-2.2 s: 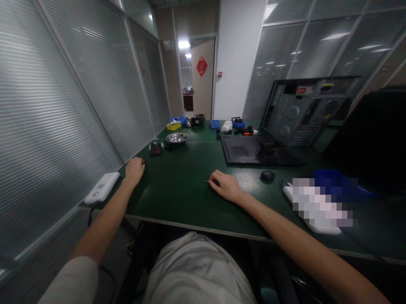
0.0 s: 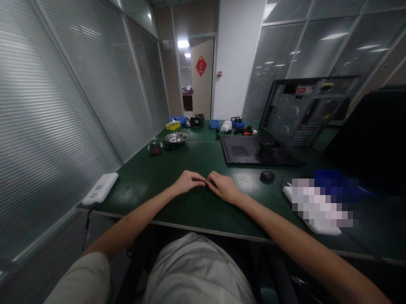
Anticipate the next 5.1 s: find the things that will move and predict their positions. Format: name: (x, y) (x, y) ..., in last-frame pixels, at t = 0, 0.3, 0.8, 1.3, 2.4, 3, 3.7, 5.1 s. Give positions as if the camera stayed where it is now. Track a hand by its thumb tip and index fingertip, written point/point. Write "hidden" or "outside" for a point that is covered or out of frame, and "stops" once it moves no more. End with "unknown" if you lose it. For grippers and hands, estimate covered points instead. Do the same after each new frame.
left hand: (205, 185)/(207, 183) (204, 182)/(206, 183) (200, 178)/(204, 179) (201, 185)/(203, 182) (141, 164)/(143, 162) (140, 164)/(142, 164) (141, 163)/(142, 164) (145, 164)/(146, 163)

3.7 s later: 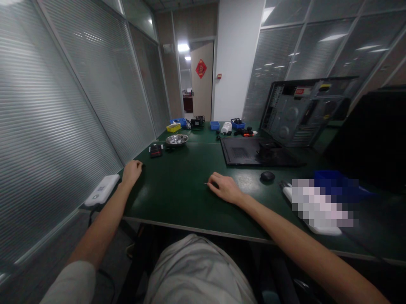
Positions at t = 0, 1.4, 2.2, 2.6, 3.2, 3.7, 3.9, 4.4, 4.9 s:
left hand: (142, 164)/(143, 165) (146, 165)/(147, 164) (205, 184)/(206, 180) (204, 184)/(206, 181) (206, 185)/(207, 183) (201, 178)/(202, 177) (204, 184)/(208, 179) (197, 178)/(200, 175) (143, 164)/(144, 162)

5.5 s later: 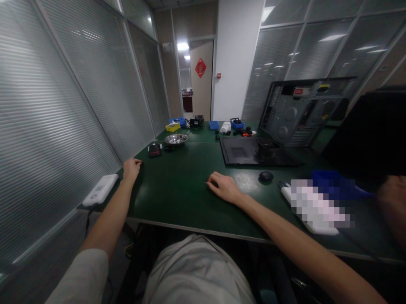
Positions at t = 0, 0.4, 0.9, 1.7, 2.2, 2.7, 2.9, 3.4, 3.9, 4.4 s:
left hand: (140, 163)/(142, 162) (140, 164)/(142, 163) (140, 164)/(142, 163) (139, 164)/(140, 164) (147, 164)/(147, 163) (204, 184)/(206, 179) (203, 187)/(206, 179) (203, 185)/(204, 183) (204, 186)/(205, 183) (201, 177)/(202, 177)

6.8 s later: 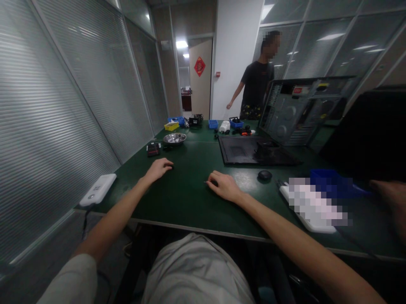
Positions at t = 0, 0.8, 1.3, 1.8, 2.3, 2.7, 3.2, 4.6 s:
black tool with green tip: (169, 166) (144, 162) (158, 167) (175, 173) (195, 179) hidden hidden (191, 181)
left hand: (172, 168)/(174, 166) (145, 163)/(147, 162) (145, 163)/(146, 164) (149, 164)/(150, 164) (201, 185)/(204, 179) (202, 186)/(204, 183) (202, 185)/(203, 183) (199, 183)/(202, 184)

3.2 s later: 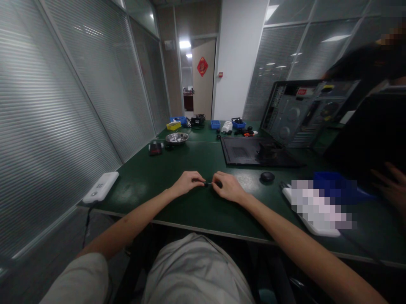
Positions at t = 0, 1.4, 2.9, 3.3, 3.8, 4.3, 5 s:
black tool with green tip: hidden (194, 181) hidden hidden hidden hidden (145, 162)
left hand: (205, 185)/(206, 183) (202, 183)/(205, 184) (201, 179)/(205, 179) (204, 184)/(206, 182) (148, 163)/(150, 161) stops

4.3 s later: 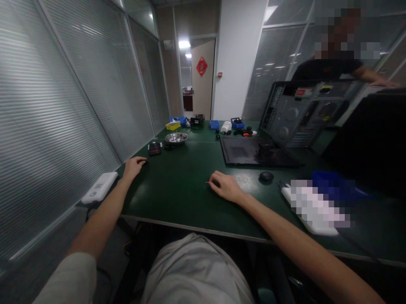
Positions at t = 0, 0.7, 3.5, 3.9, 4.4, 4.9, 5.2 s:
black tool with green tip: hidden (144, 162) hidden (199, 185) stops
black tool with thin metal tip: (212, 182) (213, 184) hidden hidden (219, 190) stops
left hand: (145, 161)/(147, 159) (144, 161)/(148, 160) (202, 184)/(205, 176) (206, 192)/(208, 185) stops
right hand: (211, 184)/(212, 184) (211, 184)/(212, 184) (196, 168)/(194, 172) (215, 188)/(213, 186) (216, 190)/(217, 191) (216, 191)/(216, 191) (213, 190)/(213, 191)

